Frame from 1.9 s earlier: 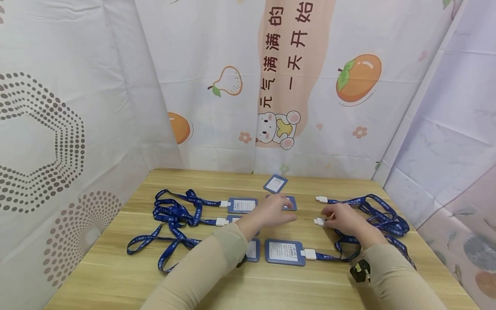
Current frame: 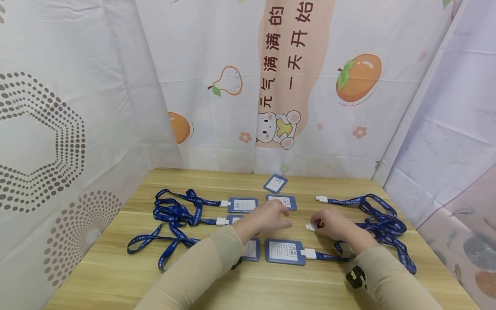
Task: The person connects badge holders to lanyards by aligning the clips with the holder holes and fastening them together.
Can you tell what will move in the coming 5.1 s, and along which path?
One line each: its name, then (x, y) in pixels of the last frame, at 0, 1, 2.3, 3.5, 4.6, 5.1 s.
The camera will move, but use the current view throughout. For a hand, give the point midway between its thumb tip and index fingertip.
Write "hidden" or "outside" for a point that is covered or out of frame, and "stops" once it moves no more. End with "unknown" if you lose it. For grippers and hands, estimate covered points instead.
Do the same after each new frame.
left hand: (296, 223) (290, 224) (287, 203) (280, 213) (280, 210) (279, 215)

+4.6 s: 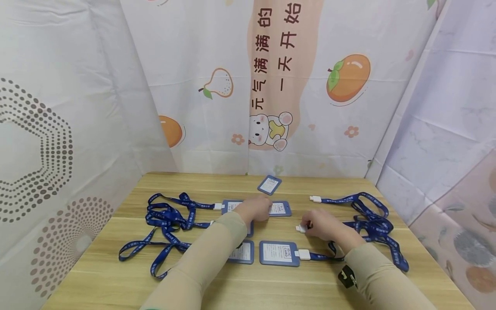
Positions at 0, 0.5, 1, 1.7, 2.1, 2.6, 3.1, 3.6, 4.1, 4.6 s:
blue badge holder: (277, 208) (276, 210) (276, 214) (277, 221) (278, 225) stops
left hand: (274, 211) (272, 216) (274, 220) (275, 228) (275, 232) (276, 236) stops

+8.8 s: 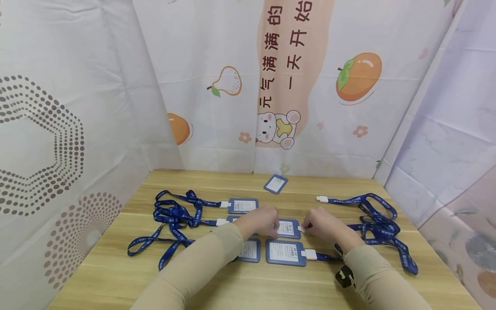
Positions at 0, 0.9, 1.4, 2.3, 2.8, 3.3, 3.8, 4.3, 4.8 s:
blue lanyard with white clip: (381, 234) (377, 235) (373, 233) (369, 231) (340, 224) stops
left hand: (283, 237) (283, 237) (283, 237) (282, 236) (288, 223) (292, 202) (295, 184) stops
right hand: (309, 232) (307, 232) (307, 233) (306, 233) (308, 217) (315, 195) (321, 176) (328, 170) (328, 180)

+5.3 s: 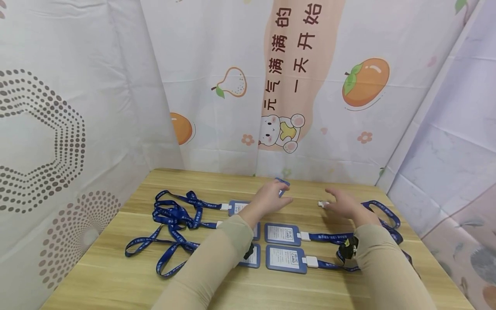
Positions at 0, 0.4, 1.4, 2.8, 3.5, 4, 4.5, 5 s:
blue lanyard with white clip: (374, 207) (373, 210) (372, 214) (372, 225) (371, 226) (370, 225) (370, 225) (375, 226)
left hand: (297, 195) (297, 199) (297, 205) (292, 217) (288, 216) (287, 210) (285, 197) (286, 188)
right hand: (331, 198) (332, 206) (325, 213) (312, 222) stops

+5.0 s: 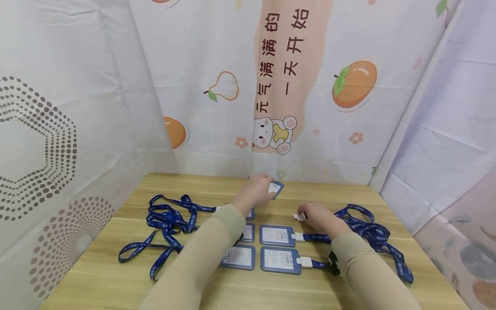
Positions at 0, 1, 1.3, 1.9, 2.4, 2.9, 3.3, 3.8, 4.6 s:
blue badge holder: (274, 189) (272, 189) (272, 191) (277, 201) (276, 207) (276, 206) (275, 210) stops
left hand: (280, 189) (281, 209) (278, 212) (275, 216) (274, 217) (273, 212) (271, 216) stops

